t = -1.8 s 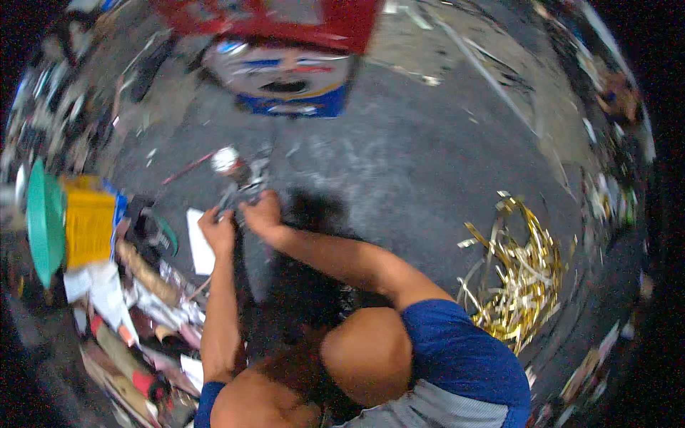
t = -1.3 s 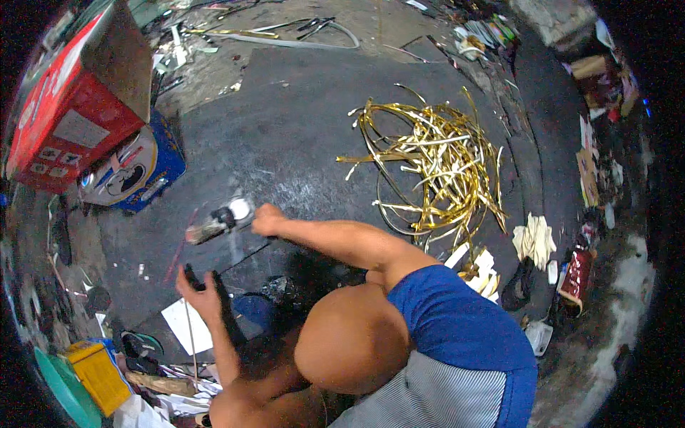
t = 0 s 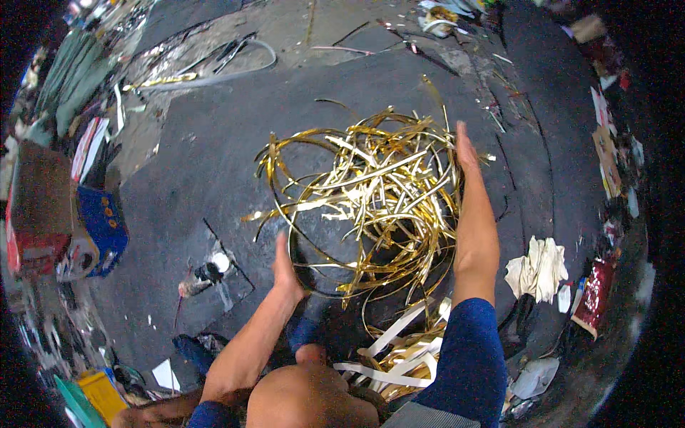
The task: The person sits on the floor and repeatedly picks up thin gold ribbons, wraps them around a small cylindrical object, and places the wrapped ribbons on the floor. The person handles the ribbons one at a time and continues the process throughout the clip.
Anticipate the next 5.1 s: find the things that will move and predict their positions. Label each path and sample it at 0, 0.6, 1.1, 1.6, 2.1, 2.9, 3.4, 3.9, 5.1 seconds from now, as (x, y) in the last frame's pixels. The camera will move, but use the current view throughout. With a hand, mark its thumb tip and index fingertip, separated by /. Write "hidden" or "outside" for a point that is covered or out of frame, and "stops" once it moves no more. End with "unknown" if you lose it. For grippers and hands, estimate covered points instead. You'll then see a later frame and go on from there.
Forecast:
tangled bundle of gold ribbons: (380, 203) (314, 231) (175, 285) (122, 322) (133, 345) stops
gold ribbon with white backing: hidden hidden hidden (212, 237) (212, 237) (212, 237) (212, 237) (212, 237) (189, 264)
pair of gold ribbon strips: hidden hidden (263, 270) (263, 270) (263, 270) (270, 288) hidden hidden hidden
curled gold and white ribbon strips: hidden hidden (422, 291) (395, 266) (384, 272) (414, 265) (264, 267) hidden hidden
left hand: (282, 233)/(306, 245) (342, 219)/(334, 213) (177, 317)/(173, 285) (114, 364)/(99, 335) (232, 327)/(219, 307) (240, 318)/(236, 313) (123, 383)/(111, 369) (188, 349)/(174, 330) (205, 245)/(203, 239)
right hand: (456, 122)/(454, 130) (340, 227)/(343, 218) (249, 343)/(237, 317) (406, 257)/(403, 246) (396, 259)/(403, 257) (407, 259)/(431, 269) (280, 278)/(284, 270) (187, 296)/(187, 292) (247, 263)/(241, 243)

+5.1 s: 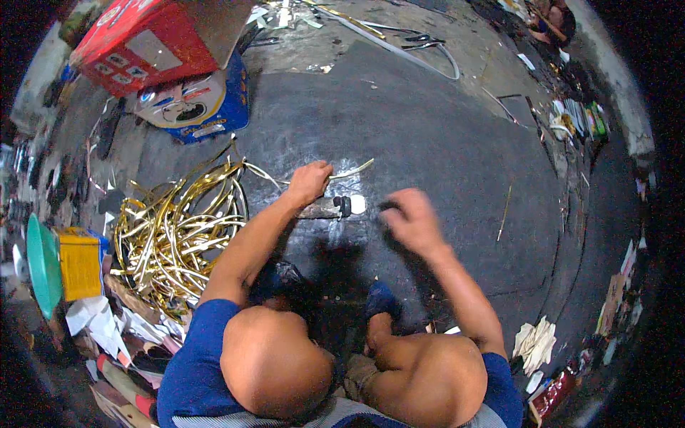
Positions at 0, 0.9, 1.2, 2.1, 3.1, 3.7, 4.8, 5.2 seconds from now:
small cylindrical bottle with white end: (323, 208) (410, 197) (419, 193) (415, 195) (367, 199) (368, 197) (354, 199) (356, 195)
gold ribbon with white backing: (289, 184) (283, 203) (285, 208) (280, 199) (301, 228) (445, 178) (486, 173) (486, 173)
gold ribbon with white backing: hidden hidden hidden hidden hidden hidden (287, 195) (315, 192)
left hand: (329, 177)/(329, 171) (319, 224)/(322, 217) (334, 226)/(340, 213) (333, 203)/(335, 205) (366, 209)/(365, 183) (362, 207)/(365, 184) (271, 203)/(274, 192) (305, 199)/(302, 196)
right hand: (388, 216)/(393, 198) (422, 193)/(414, 192) (416, 200)/(416, 193) (402, 203)/(427, 193) (374, 201)/(378, 196) (543, 158)/(548, 140) (453, 238)/(452, 237) (348, 208)/(366, 184)

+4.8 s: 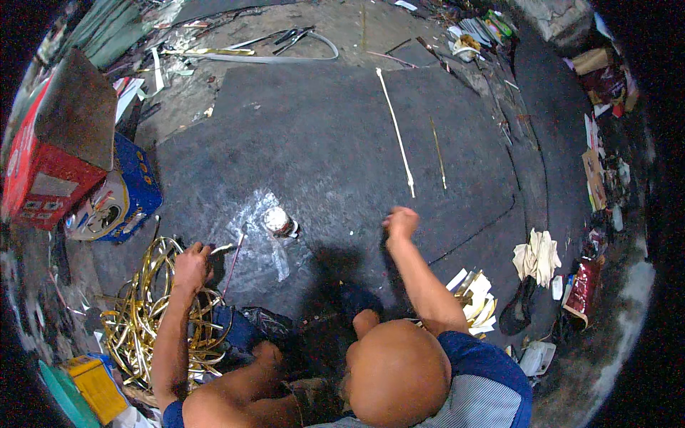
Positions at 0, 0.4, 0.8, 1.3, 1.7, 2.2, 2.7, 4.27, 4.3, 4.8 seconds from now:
small cylindrical bottle with white end: (278, 223) (277, 218) (304, 194) (333, 192) (288, 222) (285, 223) (286, 222) (300, 207) (303, 204) (296, 209)
gold ribbon with white backing: (219, 249) (238, 238) (265, 248) (221, 252) (234, 261) (231, 259) (352, 174) (352, 134) stops
gold ribbon with white backing: hidden hidden hidden hidden hidden hidden hidden (253, 240) (255, 240) (261, 258)
left hand: (208, 265)/(206, 254) (230, 249)/(227, 248) (260, 256)/(260, 241) (262, 244)/(263, 240) (270, 237)/(267, 222) (291, 235)/(278, 212) (290, 233)/(281, 212) (252, 255)/(251, 242) (257, 255)/(257, 240) (261, 270)/(270, 253)
right hand: (393, 208)/(392, 207) (273, 236)/(278, 206) (289, 208)/(304, 185) (317, 203)/(336, 186) (285, 234)/(293, 207) (299, 219)/(302, 211) (439, 110)/(431, 98) (292, 221)/(303, 199) (298, 212)/(310, 194) (295, 219)/(308, 195)

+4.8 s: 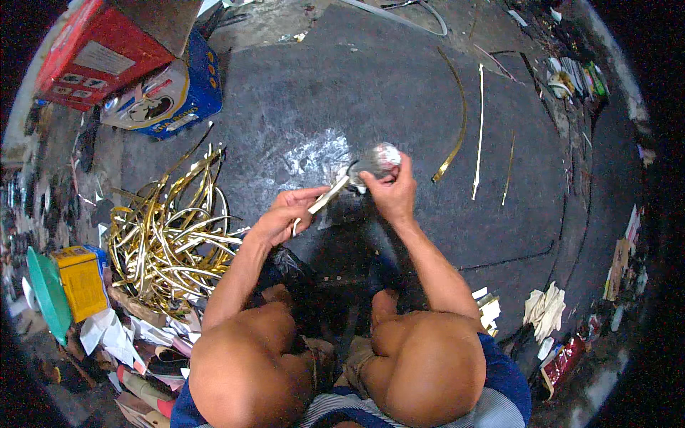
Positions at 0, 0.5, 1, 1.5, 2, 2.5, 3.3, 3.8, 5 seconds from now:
small cylindrical bottle with white end: (376, 165) (357, 168) (354, 171) (347, 173) (351, 171) (351, 171) (371, 154) (411, 159) (350, 173)
gold ribbon with white backing: (323, 200) (333, 179) (278, 210) (414, 157) (459, 19) (423, 99) (416, 109) stops
gold ribbon with white backing: hidden hidden hidden hidden hidden (202, 184) (309, 202) (299, 213) (263, 217)
left hand: (312, 212)/(327, 197) (328, 180)/(328, 178) (353, 185)/(352, 157) (345, 186)/(347, 159) (321, 175)/(308, 146) (204, 204)/(205, 203) (319, 193)/(326, 176) (325, 189)/(331, 186) (346, 185)/(347, 160)
right hand: (366, 173)/(387, 156) (349, 181)/(370, 150) (365, 174)/(371, 164) (500, 143)/(496, 133) (565, 8)/outside (427, 165)/(437, 168) (365, 161)/(384, 146) (398, 163)/(420, 152) (386, 159)/(391, 155)

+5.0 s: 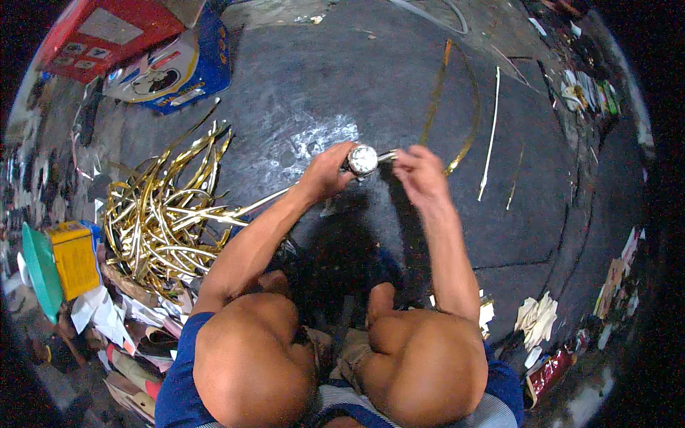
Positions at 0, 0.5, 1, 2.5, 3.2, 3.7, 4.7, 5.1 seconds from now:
small cylindrical bottle with white end: (362, 162) (364, 160) (363, 161) (385, 151) (364, 159) stops
gold ribbon with white backing: (268, 199) (478, 5) (418, 6) (407, 96) stops
gold ribbon with white backing: hidden hidden hidden (325, 186) (244, 204) (241, 207) (419, 18) (380, 10)
left hand: (355, 174)/(358, 148) (358, 177)/(362, 148) (213, 189)/(201, 183) (323, 193)/(335, 181) (349, 175)/(357, 142) (360, 172)/(360, 145) (350, 174)/(348, 135) (239, 156)/(225, 150)
right hand: (398, 152)/(403, 148) (612, 72)/(593, 39) (495, 46)/(511, 52) (370, 158)/(395, 146) (356, 174)/(376, 145) (371, 162)/(375, 154) unknown

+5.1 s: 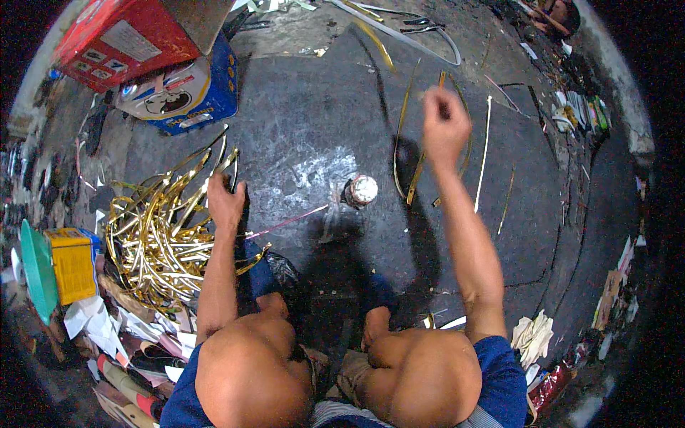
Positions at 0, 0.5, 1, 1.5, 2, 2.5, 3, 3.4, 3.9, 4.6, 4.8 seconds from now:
small cylindrical bottle with white end: (361, 192) (359, 191) (354, 175) (386, 179) (357, 188) (354, 190) (366, 187) (345, 187) (345, 195) (368, 191) (381, 181)
gold ribbon with white backing: (377, 45) (377, 113) stops
gold ribbon with white backing: (231, 164) (312, 183) (304, 216) (291, 226) (245, 226) (244, 226) (453, 163) (461, 67) (558, 181) (528, 169) (528, 169)
gold ribbon with white backing: hidden hidden hidden hidden hidden hidden hidden hidden hidden (227, 166) (242, 158)
left hand: (240, 183)/(226, 176) (303, 196)/(306, 186) (312, 204)/(326, 189) (329, 195)/(326, 194) (353, 205)/(354, 176) (352, 203)/(353, 179) (351, 200)/(354, 177) (350, 205)/(351, 174) (216, 189)/(216, 175) (219, 179)/(217, 178) (233, 170)/(232, 169)
right hand: (431, 95)/(433, 92) (349, 207)/(366, 176) (345, 184)/(368, 166) (376, 185)/(398, 171) (359, 203)/(370, 178) (365, 188)/(372, 181) (573, 143)/(571, 127) (582, 55)/(584, 58) (559, 229)/(555, 226) (349, 203)/(367, 168) (358, 189)/(379, 170)

